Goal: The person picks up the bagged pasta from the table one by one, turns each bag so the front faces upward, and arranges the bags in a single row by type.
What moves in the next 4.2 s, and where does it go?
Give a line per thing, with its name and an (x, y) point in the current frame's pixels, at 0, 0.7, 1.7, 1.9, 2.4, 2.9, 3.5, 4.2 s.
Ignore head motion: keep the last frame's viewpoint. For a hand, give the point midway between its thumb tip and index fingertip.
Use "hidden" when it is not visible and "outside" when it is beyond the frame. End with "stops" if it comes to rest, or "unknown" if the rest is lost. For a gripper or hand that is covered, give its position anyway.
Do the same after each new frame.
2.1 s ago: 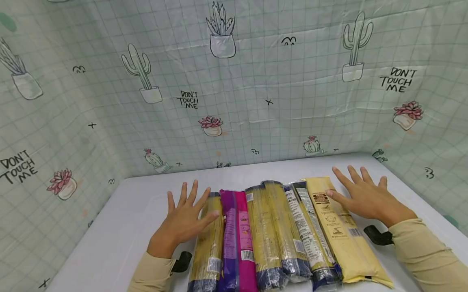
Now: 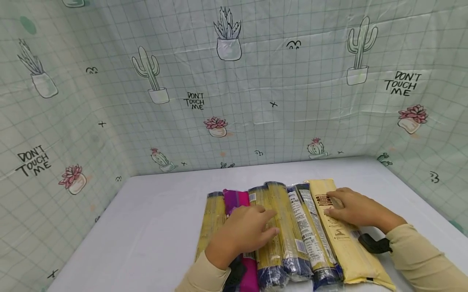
left hand: (279, 221) (313, 236) (341, 251) (340, 250) (337, 248) (341, 249) (358, 243) (362, 249)
right hand: (324, 202) (327, 201) (330, 199) (331, 199) (333, 195) (333, 190) (336, 194) (337, 194)

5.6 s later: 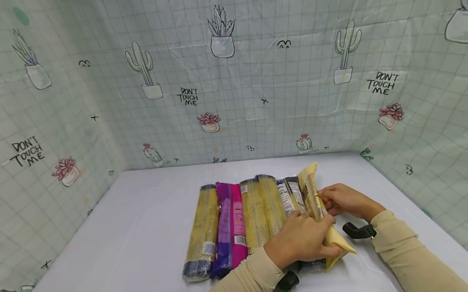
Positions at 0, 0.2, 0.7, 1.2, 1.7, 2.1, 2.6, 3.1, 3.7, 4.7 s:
yellow pasta bag: (320, 213) (319, 212) (319, 209) (319, 206) (325, 205) (326, 205) (328, 198) (331, 192) (329, 193) (322, 195)
left hand: (338, 236) (337, 238) (333, 234) (331, 230) (331, 222) (330, 225) (330, 223) (329, 214) (329, 200) (328, 210)
right hand: (316, 197) (316, 197) (315, 192) (315, 188) (318, 183) (320, 181) (326, 172) unknown

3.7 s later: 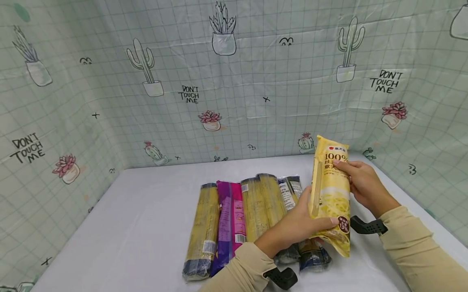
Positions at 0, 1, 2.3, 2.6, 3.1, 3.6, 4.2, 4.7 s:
left hand: (331, 200) (330, 210) (326, 204) (332, 206) (336, 215) (337, 219) stops
right hand: (335, 162) (333, 162) (327, 167) (331, 167) (335, 170) (334, 173) (335, 176) (338, 177)

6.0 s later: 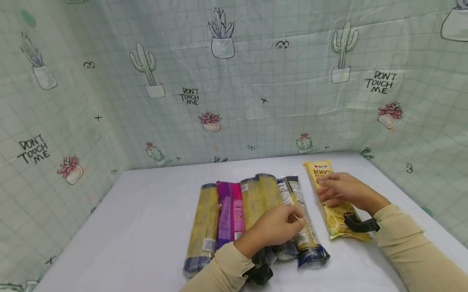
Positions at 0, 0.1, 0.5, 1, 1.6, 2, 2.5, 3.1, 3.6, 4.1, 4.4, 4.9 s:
blue-ended Ankara spaghetti bag: (299, 217) (299, 217) (299, 217) (299, 217) (299, 217) (298, 218) (299, 218) (301, 217) (302, 216) (306, 208) (306, 201) (307, 197)
left hand: (305, 220) (303, 221) (297, 224) (294, 233) (299, 239) (300, 241) (301, 243) (301, 243) (302, 236) (310, 226) (312, 223) (311, 222)
right hand: (318, 181) (313, 185) (306, 193) (303, 196) (300, 202) (298, 204) (299, 206) (301, 203) (302, 201) (307, 190) (307, 184) (309, 179)

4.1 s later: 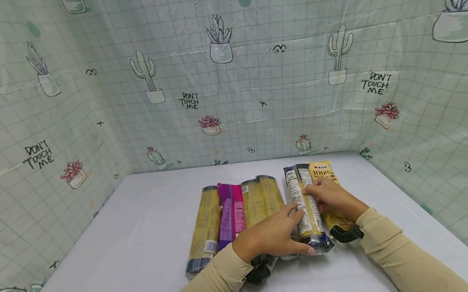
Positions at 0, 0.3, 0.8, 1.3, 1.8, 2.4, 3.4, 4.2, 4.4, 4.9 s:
blue-ended Ankara spaghetti bag: (306, 208) (306, 201) (306, 197) (306, 193) (305, 192) (297, 185) (291, 177) (299, 173) (299, 173) (303, 167)
left hand: (310, 226) (311, 223) (311, 222) (307, 215) (310, 212) (303, 201) (284, 184) (293, 183) (292, 185) (286, 187)
right hand: (306, 190) (306, 184) (308, 179) (310, 175) (308, 174) (306, 171) (296, 174) (306, 165) (307, 164) (312, 159)

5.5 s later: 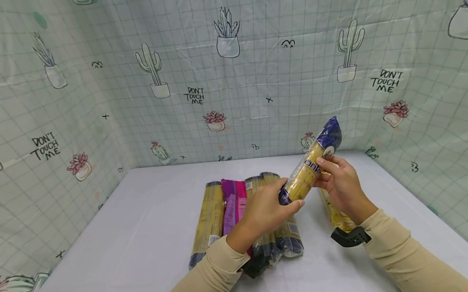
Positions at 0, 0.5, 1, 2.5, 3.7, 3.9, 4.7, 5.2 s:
blue-ended Ankara spaghetti bag: (311, 165) (305, 169) (301, 170) (311, 176) (322, 182) (321, 183) (325, 181) (321, 189)
left hand: (297, 190) (294, 189) (290, 186) (310, 196) (324, 210) (326, 211) (328, 206) (327, 211)
right hand: (320, 156) (319, 158) (317, 159) (321, 157) (326, 162) (328, 166) (329, 167) (324, 175)

